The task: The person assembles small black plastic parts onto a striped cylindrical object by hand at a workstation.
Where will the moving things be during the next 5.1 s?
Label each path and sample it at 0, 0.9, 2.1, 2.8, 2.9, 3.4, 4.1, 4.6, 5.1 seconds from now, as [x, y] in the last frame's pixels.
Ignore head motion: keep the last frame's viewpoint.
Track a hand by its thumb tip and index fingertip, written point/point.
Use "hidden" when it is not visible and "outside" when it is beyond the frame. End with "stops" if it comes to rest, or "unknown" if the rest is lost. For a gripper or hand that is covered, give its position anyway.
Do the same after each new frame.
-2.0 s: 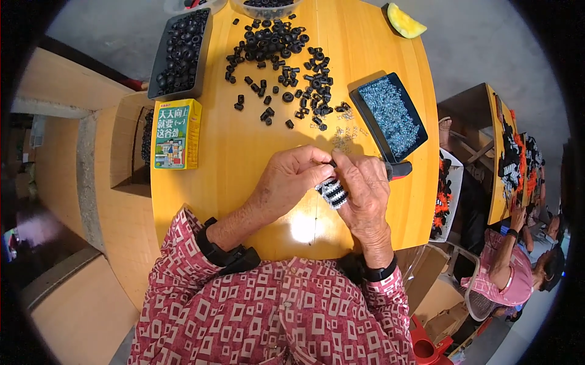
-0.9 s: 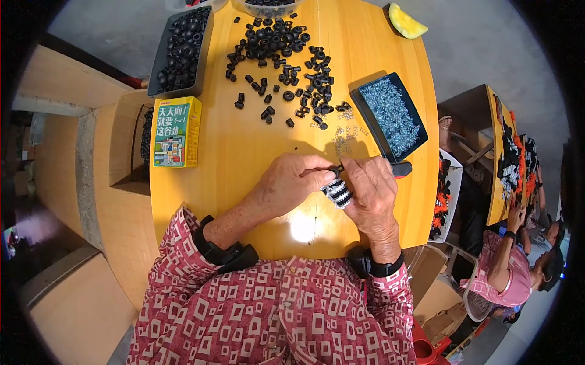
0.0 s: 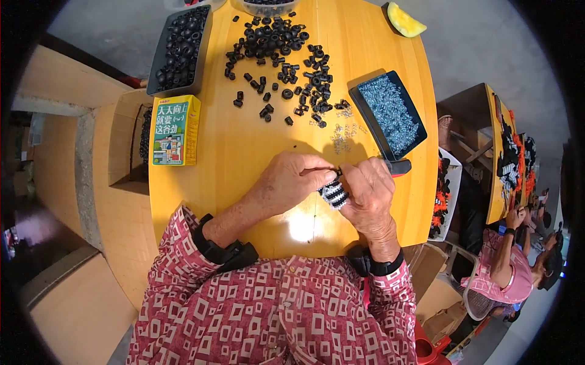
black plastic ring cap: [335, 171] [335, 168] [330, 172] [330, 170] [330, 169] [328, 166] [325, 164] [328, 162] [332, 164]
left hand: [329, 176]/[327, 174] [330, 174]/[328, 172] [325, 176]/[334, 171] [326, 174]/[333, 169] [325, 173]/[332, 168] [325, 172]/[331, 166] [323, 167]/[325, 162] [325, 165]/[327, 165] [326, 166]/[328, 166]
right hand: [342, 186]/[346, 173] [341, 180]/[347, 174] [346, 186]/[345, 169] [346, 182]/[346, 167] [343, 182]/[344, 165] [340, 181]/[342, 164] [327, 178]/[336, 164] [326, 178]/[335, 155] [330, 177]/[338, 152]

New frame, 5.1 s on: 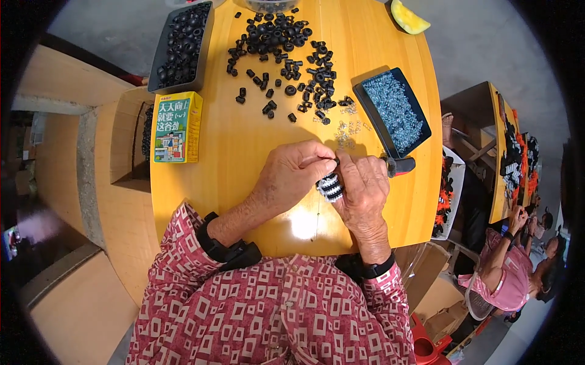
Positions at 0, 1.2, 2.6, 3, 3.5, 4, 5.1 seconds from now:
black plastic ring cap: [335, 162] [338, 173] [342, 166] [340, 172] [338, 177] [336, 168] [333, 160]
left hand: [330, 165]/[331, 165] [328, 172]/[328, 168] [336, 169]/[338, 161] [332, 174]/[335, 170] [332, 171]/[336, 170] [333, 177]/[341, 164] [330, 169]/[336, 155]
right hand: [334, 176]/[342, 150] [338, 182]/[348, 182] [341, 179]/[350, 170] [342, 185]/[349, 167] [345, 191]/[347, 170] [352, 184]/[358, 168] [340, 185]/[345, 168]

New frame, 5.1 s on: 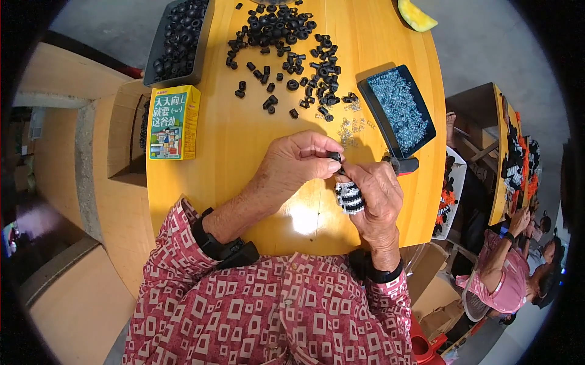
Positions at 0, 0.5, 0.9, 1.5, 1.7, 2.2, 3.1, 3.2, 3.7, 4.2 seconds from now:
black plastic ring cap: [335, 157] [337, 162] [339, 165] [340, 169] [340, 169] [338, 163] stops
small black plastic cylinder: [341, 171] [345, 174] [357, 170] [351, 169] [349, 170] [344, 164] [345, 165] [345, 165] [345, 166] [343, 161]
left hand: [332, 167]/[338, 152] [334, 171]/[340, 158] [335, 171]/[342, 159] [335, 172]/[344, 162] [335, 174]/[344, 164] [333, 168]/[338, 156] [334, 166]/[337, 164] [335, 166]/[338, 163] [331, 174]/[333, 171] [331, 171]/[335, 168]
right hand: [341, 184]/[347, 166] [344, 181]/[350, 169] [358, 180]/[363, 165] [354, 186]/[359, 165] [355, 188]/[359, 165] [347, 180]/[350, 154] [346, 174]/[351, 146] [345, 173]/[348, 145] [350, 179]/[352, 156] [348, 184]/[348, 157]

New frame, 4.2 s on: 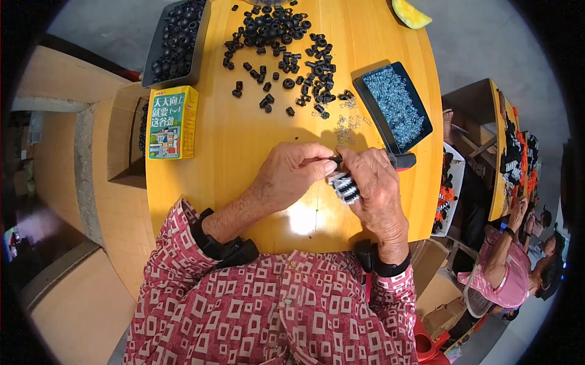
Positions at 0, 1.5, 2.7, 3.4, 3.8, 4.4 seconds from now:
black plastic ring cap: [336, 161] [338, 163] [341, 167] [337, 165] [337, 169] [336, 173]
right hand: [346, 182]/[345, 154] [345, 180]/[346, 162] [344, 180]/[349, 168] [339, 182]/[342, 166] [341, 181]/[347, 168] [342, 182]/[347, 176]

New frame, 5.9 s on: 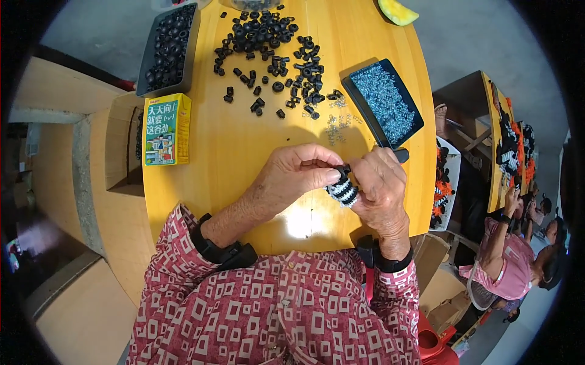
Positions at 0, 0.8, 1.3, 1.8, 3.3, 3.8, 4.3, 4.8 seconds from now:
black plastic ring cap: [342, 171] [347, 175] [352, 173] [358, 170] [356, 157] stops
small black plastic cylinder: [347, 168] [353, 171] [359, 169] [363, 167] [362, 151] [359, 153] [367, 159] [364, 157]
left hand: [333, 177]/[340, 165] [340, 173]/[346, 169] [351, 151]/[358, 152] [350, 174]/[356, 164] [348, 150]/[354, 144] [346, 158]/[350, 141] [351, 166]/[356, 140] [349, 166]/[352, 141]
right hand: [348, 177]/[355, 172] [341, 180]/[352, 159] [348, 175]/[365, 175] [362, 176]/[371, 172] [362, 167]/[374, 142] [360, 169]/[367, 147] [368, 167]/[377, 144] [369, 168]/[377, 144]

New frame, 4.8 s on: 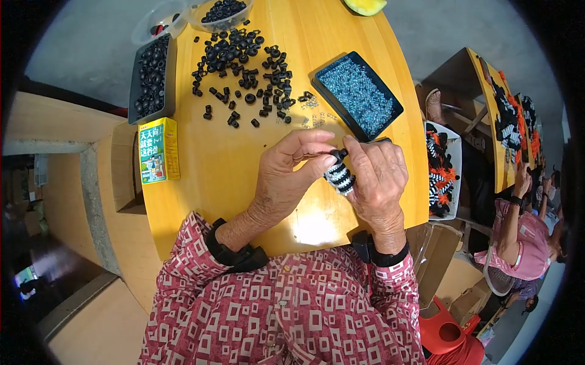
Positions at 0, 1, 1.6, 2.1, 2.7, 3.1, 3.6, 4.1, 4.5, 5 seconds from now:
black plastic ring cap: [335, 156] [330, 163] [329, 165] [325, 159] [324, 165] [328, 162] [330, 166] [326, 164] stops
small black plastic cylinder: [343, 152] hidden hidden hidden hidden hidden hidden hidden hidden [330, 166]
left hand: [329, 164]/[328, 139] [324, 166]/[324, 145] [322, 168]/[322, 140] [319, 163]/[317, 138] [319, 170]/[319, 142] [321, 166]/[318, 139] [323, 170]/[322, 146] [318, 173]/[314, 176] [316, 168]/[317, 169] [314, 171]/[319, 155]
right hand: [350, 163]/[352, 138] [339, 173]/[342, 167] [335, 176]/[338, 167] [334, 171]/[337, 162] [334, 175]/[336, 171] [333, 170]/[339, 166] [332, 174]/[340, 169] [321, 177]/[336, 172] [320, 171]/[335, 168] [331, 180]/[334, 160]

